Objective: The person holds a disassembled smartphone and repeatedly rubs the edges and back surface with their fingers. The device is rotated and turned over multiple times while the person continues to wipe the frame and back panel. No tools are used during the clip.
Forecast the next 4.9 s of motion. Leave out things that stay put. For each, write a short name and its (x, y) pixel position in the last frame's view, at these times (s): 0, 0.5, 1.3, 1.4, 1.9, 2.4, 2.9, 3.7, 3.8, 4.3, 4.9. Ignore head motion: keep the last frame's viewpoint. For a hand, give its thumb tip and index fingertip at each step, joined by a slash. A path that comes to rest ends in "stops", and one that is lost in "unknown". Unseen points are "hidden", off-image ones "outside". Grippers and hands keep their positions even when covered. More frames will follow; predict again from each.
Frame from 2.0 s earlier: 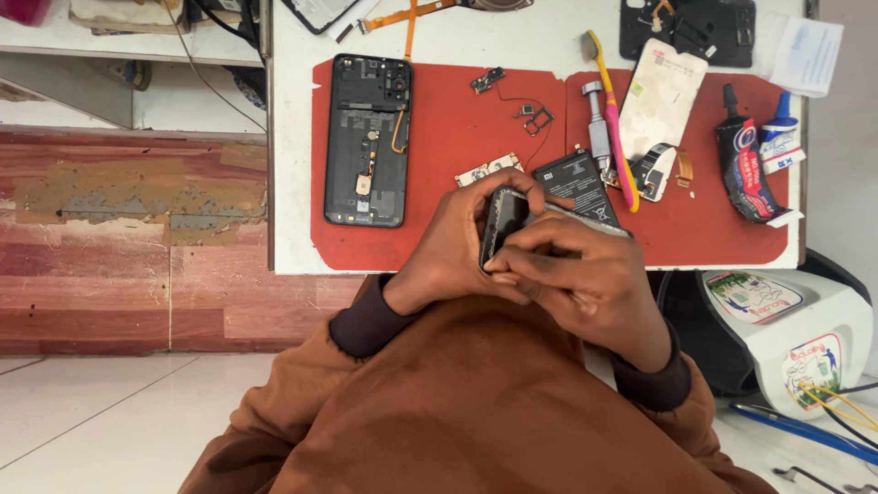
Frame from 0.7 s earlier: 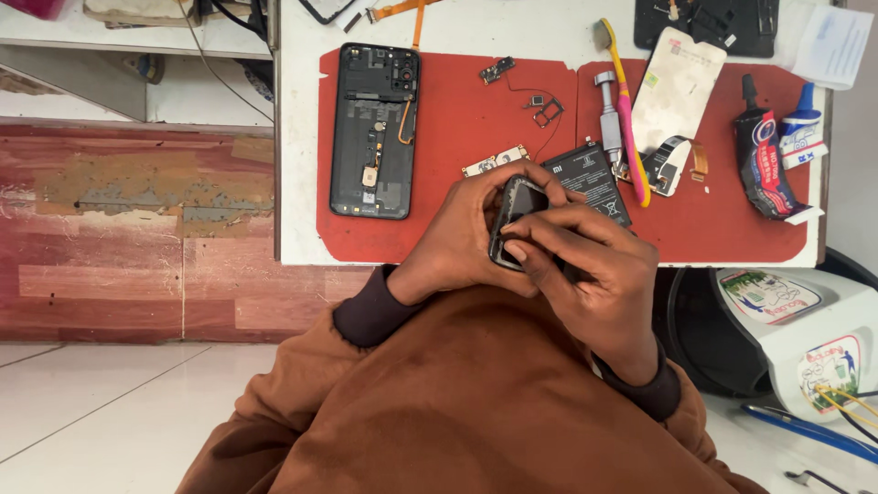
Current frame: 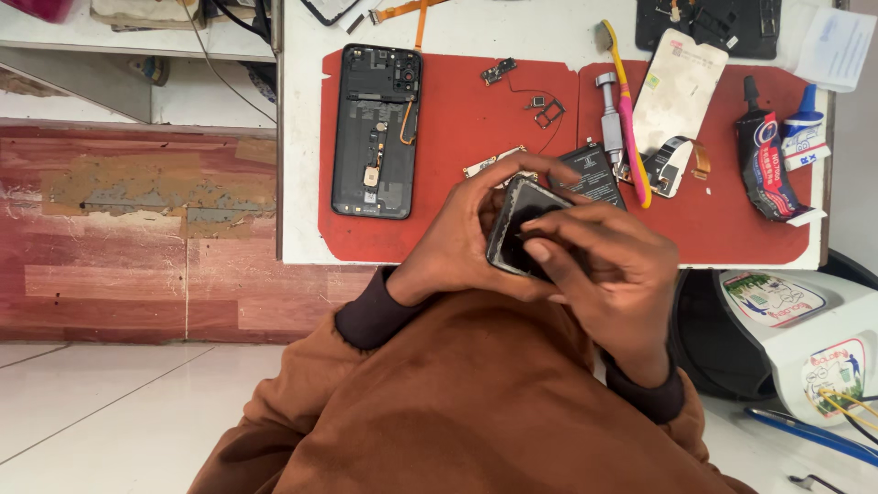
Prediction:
phone frame with black and silver panel: (524, 228) (478, 232) (496, 227) (493, 227) (489, 230) (491, 234) (490, 239) (493, 228) (493, 231) (499, 216) (500, 221)
left hand: (552, 294)/(559, 183) (434, 162)/(531, 121) (445, 155)/(505, 104) (445, 156)/(506, 106) (450, 146)/(516, 109) (466, 148)/(530, 122) (469, 149)/(537, 121) (467, 140)/(532, 135) (465, 145)/(524, 135) (461, 136)/(522, 133) (449, 131)/(533, 105)
right hand: (540, 243)/(543, 218) (862, 179)/(839, 181) (508, 157)/(524, 132) (508, 153)/(523, 125) (496, 148)/(506, 126) (506, 158)/(514, 138) (500, 171)/(504, 149) (489, 198)/(492, 177) (482, 210)/(485, 187) (465, 265)/(465, 245) (509, 151)/(521, 117)

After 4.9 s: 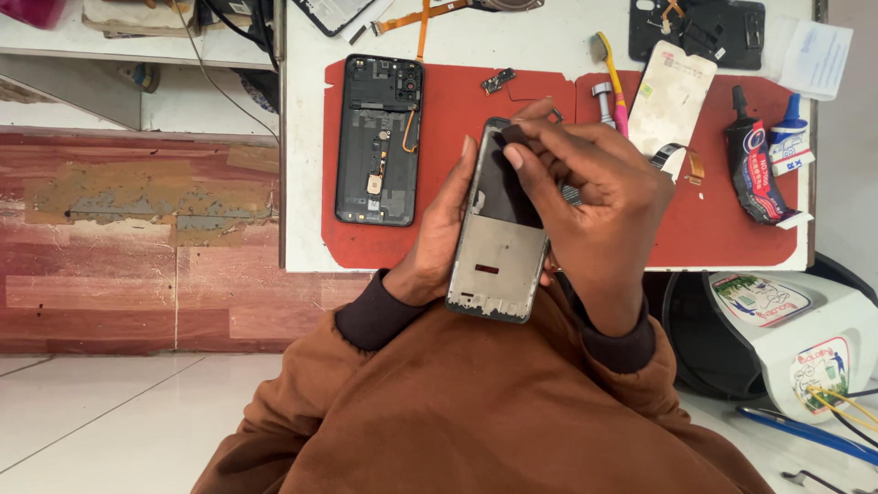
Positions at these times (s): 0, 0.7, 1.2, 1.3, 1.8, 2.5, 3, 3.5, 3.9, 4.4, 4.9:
phone frame with black and silver panel: (505, 222) (509, 223) (500, 223) (501, 215) (498, 209) (499, 203) (496, 204) (511, 208) (505, 207) (497, 206) (496, 210)
left hand: (455, 132)/(539, 106) (470, 149)/(544, 149) (466, 131)/(536, 117) (464, 132)/(539, 118) (450, 126)/(526, 116) (455, 123)/(531, 106) (453, 122)/(526, 105) (472, 138)/(542, 147) (465, 139)/(544, 167) (461, 138)/(529, 143) (470, 146)/(527, 155)
right hand: (516, 153)/(528, 118) (518, 136)/(535, 107) (487, 186)/(491, 165) (482, 205)/(487, 183) (473, 255)/(470, 237) (470, 291)/(463, 272) (492, 280)/(484, 258) (523, 143)/(536, 111) (522, 128)/(538, 99) (520, 122)/(535, 92) (516, 126)/(526, 101)

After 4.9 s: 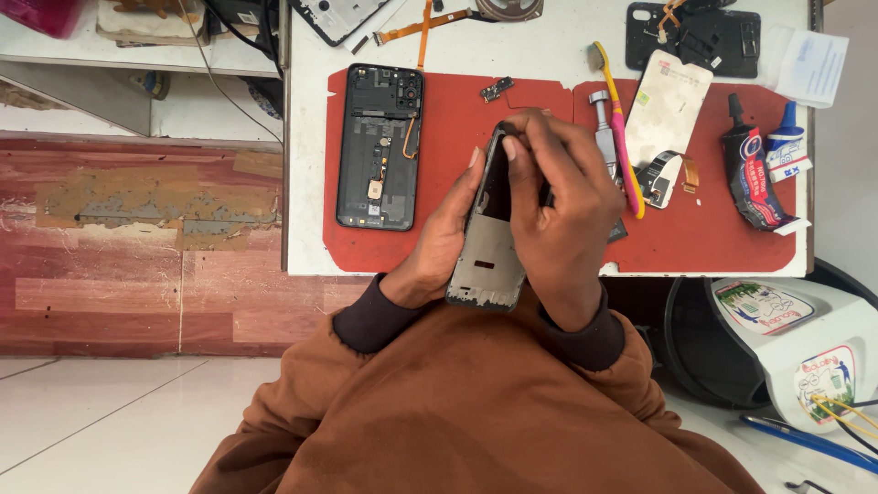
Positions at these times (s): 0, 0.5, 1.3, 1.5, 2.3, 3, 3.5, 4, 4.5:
left hand: (468, 158)/(524, 166) (434, 137)/(501, 112) (460, 150)/(535, 157) (460, 152)/(533, 169) (462, 155)/(533, 170) (452, 139)/(523, 122) (465, 143)/(522, 141) (462, 143)/(536, 134) (460, 147)/(532, 137)
right hand: (512, 139)/(521, 115) (458, 276)/(443, 249) (514, 142)/(533, 113) (512, 142)/(529, 114) (511, 141)/(526, 115) (457, 267)/(457, 243) (484, 215)/(488, 189) (508, 190)/(517, 156) (512, 191)/(520, 163)

